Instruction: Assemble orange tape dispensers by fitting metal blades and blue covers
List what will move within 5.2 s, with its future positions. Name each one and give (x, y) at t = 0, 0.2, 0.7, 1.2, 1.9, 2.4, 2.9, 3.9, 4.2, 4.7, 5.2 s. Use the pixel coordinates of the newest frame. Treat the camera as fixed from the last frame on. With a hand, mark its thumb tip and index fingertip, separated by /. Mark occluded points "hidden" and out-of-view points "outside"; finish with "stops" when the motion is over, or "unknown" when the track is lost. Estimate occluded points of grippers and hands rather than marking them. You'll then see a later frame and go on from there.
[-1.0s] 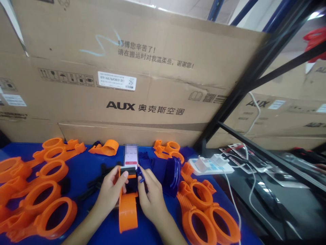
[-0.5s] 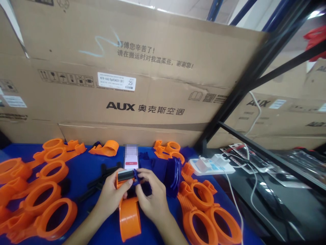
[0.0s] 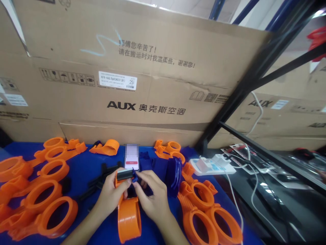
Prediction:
orange tape dispenser body: (128, 208) (127, 208) (127, 209) (123, 213) (133, 211) (126, 211) (138, 208) (128, 201) (125, 199) (128, 198) (129, 196)
small blue side cap: (134, 176) (133, 174) (133, 174) (131, 178) (138, 183) (135, 182) hidden hidden (119, 166) (117, 170) (115, 170)
translucent blue cover: hidden hidden hidden hidden hidden hidden hidden (147, 172) (149, 170) (146, 165) (139, 170)
left hand: (131, 177)/(129, 178) (130, 176)/(127, 177) (129, 176)/(128, 178) (129, 188)/(134, 175) (137, 192)/(141, 169) (135, 183)/(138, 171) (131, 174)/(132, 168) unknown
right hand: (138, 182)/(135, 173) (140, 181)/(134, 171) (139, 182)/(133, 173) (137, 184)/(133, 178) (140, 182)/(140, 165) (138, 180)/(136, 166) (142, 170)/(135, 170) (144, 178)/(146, 166) (149, 175)/(146, 170) (153, 169)/(157, 157) (139, 175)/(139, 164)

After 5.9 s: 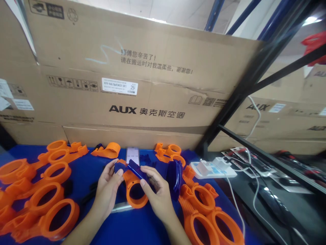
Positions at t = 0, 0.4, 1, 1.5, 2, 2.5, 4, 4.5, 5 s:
orange tape dispenser body: (134, 186) (134, 186) (117, 168) (118, 172) (116, 173) (138, 182) (87, 167) stops
translucent blue cover: (138, 170) (136, 172) (131, 179) (127, 183) (126, 184) (136, 169) hidden hidden hidden
orange tape dispenser body: (65, 154) (65, 154) (65, 154) (65, 154) (65, 154) (65, 154) (65, 154) (66, 155) (64, 141)
left hand: (121, 168)/(117, 160) (121, 168)/(117, 160) (118, 171)/(115, 157) (119, 171)/(112, 160) (118, 172)/(111, 163) (131, 187)/(121, 156) (73, 150)/(69, 146) (69, 156)/(56, 159) (65, 138)/(53, 140)
right hand: (142, 178)/(141, 168) (141, 178)/(139, 170) (135, 190)/(135, 171) (133, 193)/(131, 179) (134, 194)/(130, 181) (149, 181)/(145, 167) (151, 187)/(135, 187) stops

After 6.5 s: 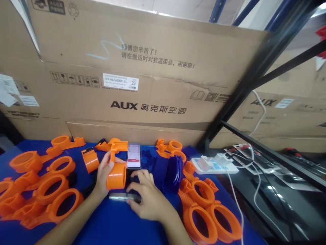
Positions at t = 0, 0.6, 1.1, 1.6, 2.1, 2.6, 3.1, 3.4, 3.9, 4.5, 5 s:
orange tape dispenser body: (116, 168) (107, 168) (110, 172) (122, 194) (122, 193) (117, 197) (117, 196) (122, 201) (125, 197) (125, 199) (102, 178)
metal blade: hidden hidden hidden (147, 163) (146, 163) (143, 168) (145, 166) (141, 168) (139, 163) (134, 164) (108, 149)
left hand: (113, 160)/(117, 156) (105, 158)/(110, 158) (109, 160)/(113, 156) (125, 172)/(126, 163) (125, 171)/(127, 159) (124, 171)/(127, 161) (124, 170)/(129, 176) (128, 174)/(132, 166) (127, 172)/(128, 161) (127, 174)/(131, 164) (104, 158)/(107, 168)
right hand: (130, 198)/(128, 192) (128, 194)/(129, 198) (137, 181)/(135, 184) (149, 166)/(148, 162) (148, 167)/(146, 164) (147, 170)/(144, 168) (148, 169)/(145, 166) (145, 171)/(141, 168) (145, 170)/(141, 169) (146, 169)/(141, 165) (133, 182)/(129, 171)

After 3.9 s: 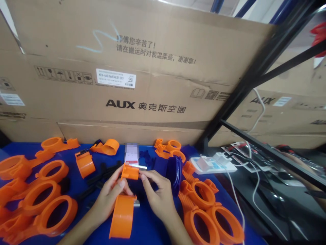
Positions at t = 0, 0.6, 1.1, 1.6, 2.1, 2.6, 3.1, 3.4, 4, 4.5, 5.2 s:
orange tape dispenser body: (123, 207) (122, 210) (97, 188) (107, 194) (119, 206) (125, 212) (118, 211) (118, 211) (118, 210) (118, 210) (121, 216)
metal blade: (138, 167) (132, 168) (104, 152) (115, 156) (126, 165) (124, 167) (121, 169) (120, 167) (119, 167) (120, 167) (122, 171)
black roller: hidden hidden hidden hidden (137, 171) (134, 173) (121, 173) (120, 171) (119, 172) (120, 171) (122, 175)
left hand: (124, 177)/(126, 164) (125, 179)/(129, 167) (100, 163)/(103, 174) (111, 167)/(111, 177) (123, 175)/(124, 164) (129, 182)/(127, 166) (124, 174)/(123, 176) (122, 173)/(121, 175) (122, 172)/(121, 175) (122, 173)/(122, 176) (126, 176)/(125, 177)
right hand: (145, 174)/(140, 173) (145, 174)/(140, 168) (131, 187)/(127, 175) (127, 190)/(123, 183) (144, 172)/(144, 168) (141, 175)/(139, 170) (139, 179)/(133, 168) (134, 188)/(132, 180) (137, 187)/(135, 182) (142, 175)/(145, 169) (134, 181)/(137, 181)

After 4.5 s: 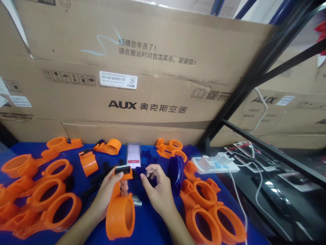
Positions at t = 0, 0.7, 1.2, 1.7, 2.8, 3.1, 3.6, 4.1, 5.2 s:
orange tape dispenser body: (121, 208) (124, 213) (123, 212) (124, 210) (127, 221) (132, 216) (129, 210) (127, 214) (130, 199)
black roller: (123, 170) (125, 174) (124, 173) (123, 173) (129, 182) hidden hidden hidden hidden
small blue side cap: (140, 171) (136, 173) (132, 174) (131, 175) (135, 189) (132, 184) (126, 178) (126, 178) (122, 172)
translucent blue cover: hidden hidden hidden hidden hidden hidden hidden (175, 171) (140, 178)
left hand: (125, 172)/(125, 174) (128, 175)/(127, 175) (127, 173)/(126, 175) (130, 178)/(128, 176) (134, 196)/(138, 173) (133, 187)/(138, 173) (127, 176)/(133, 172) (129, 175)/(132, 174) (123, 171)/(124, 164)
right hand: (144, 174)/(147, 168) (137, 180)/(139, 180) (137, 180)/(133, 174) (136, 181)/(133, 180) (138, 183)/(134, 172) (135, 186)/(137, 173) (146, 174)/(142, 171) (180, 172)/(182, 159) (137, 182)/(135, 163)

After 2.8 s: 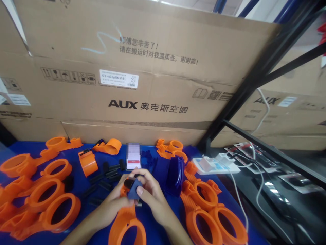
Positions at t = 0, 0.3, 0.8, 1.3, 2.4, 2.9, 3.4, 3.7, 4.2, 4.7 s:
orange tape dispenser body: (126, 223) (132, 217) (129, 212) (128, 217) (131, 200) (132, 198) (132, 198) (128, 187) (121, 180) (135, 194)
black roller: (129, 183) hidden hidden hidden hidden hidden hidden hidden hidden (132, 170)
small blue side cap: (135, 190) (132, 185) (126, 179) (126, 179) (122, 173) (126, 176) (125, 176) (119, 185) hidden hidden
translucent blue cover: hidden hidden hidden (176, 172) (140, 179) (140, 179) (140, 181) (139, 183) (134, 189) (144, 178)
left hand: (134, 197)/(138, 174) (133, 188)/(138, 174) (127, 177)/(133, 173) (129, 176)/(132, 175) (123, 171)/(124, 164) (127, 176)/(125, 164) (125, 177)/(124, 164) (119, 182)/(119, 162) (126, 185)/(119, 171) (134, 207)/(129, 166)
right hand: (138, 185)/(134, 173) (135, 187)/(138, 174) (147, 175)/(142, 172) (180, 173)/(183, 160) (138, 183)/(135, 164) (138, 182)/(135, 165) (137, 184)/(133, 166) (134, 190)/(137, 167) (130, 194)/(132, 176) (149, 183)/(141, 169)

